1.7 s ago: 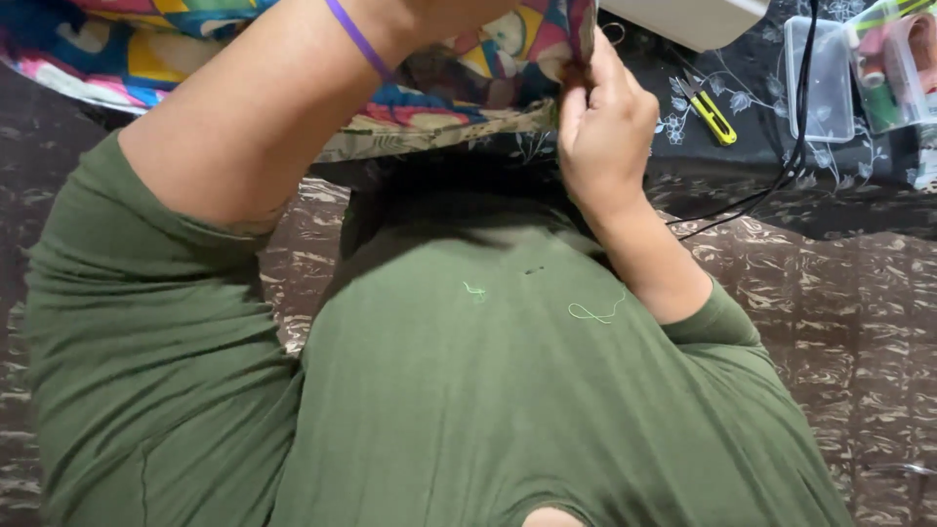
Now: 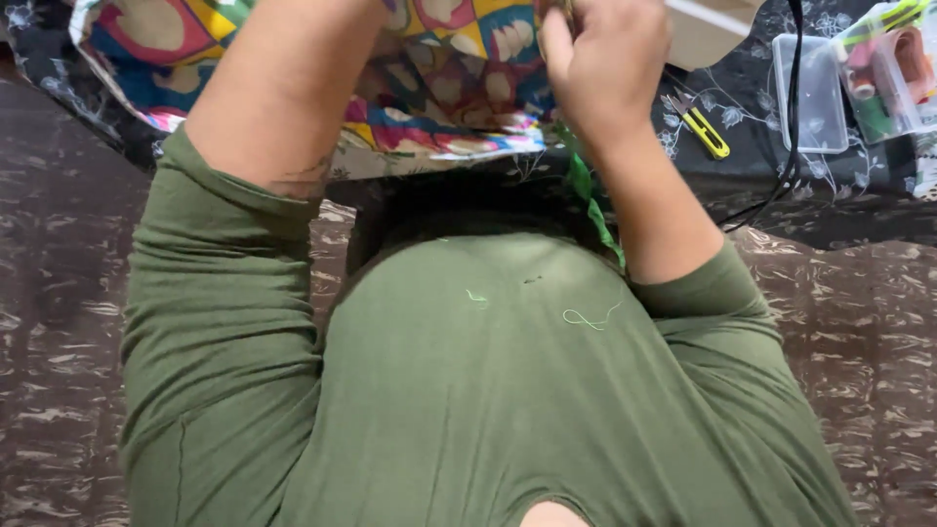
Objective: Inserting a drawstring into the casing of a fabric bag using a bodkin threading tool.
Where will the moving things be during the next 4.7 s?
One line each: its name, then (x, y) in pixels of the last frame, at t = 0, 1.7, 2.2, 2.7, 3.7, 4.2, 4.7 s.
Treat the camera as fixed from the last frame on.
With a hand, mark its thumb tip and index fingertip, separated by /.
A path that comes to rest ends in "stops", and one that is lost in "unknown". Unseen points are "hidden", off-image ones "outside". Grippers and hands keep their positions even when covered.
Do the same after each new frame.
patterned fabric bag with colorful lining: (403, 73) (354, 98) (407, 99) (324, 73) (304, 82) (307, 80) (317, 81)
green fabric drawstring: (589, 198) (560, 224) (557, 239) (503, 249) (473, 241) (482, 239) (491, 243)
left hand: (478, 24)/(504, 28) (491, 202)/(467, 220) (242, 113)/(213, 99) (268, 107)/(286, 90) (273, 135)/(295, 109) (303, 131)/(309, 102) (318, 115)/(303, 89)

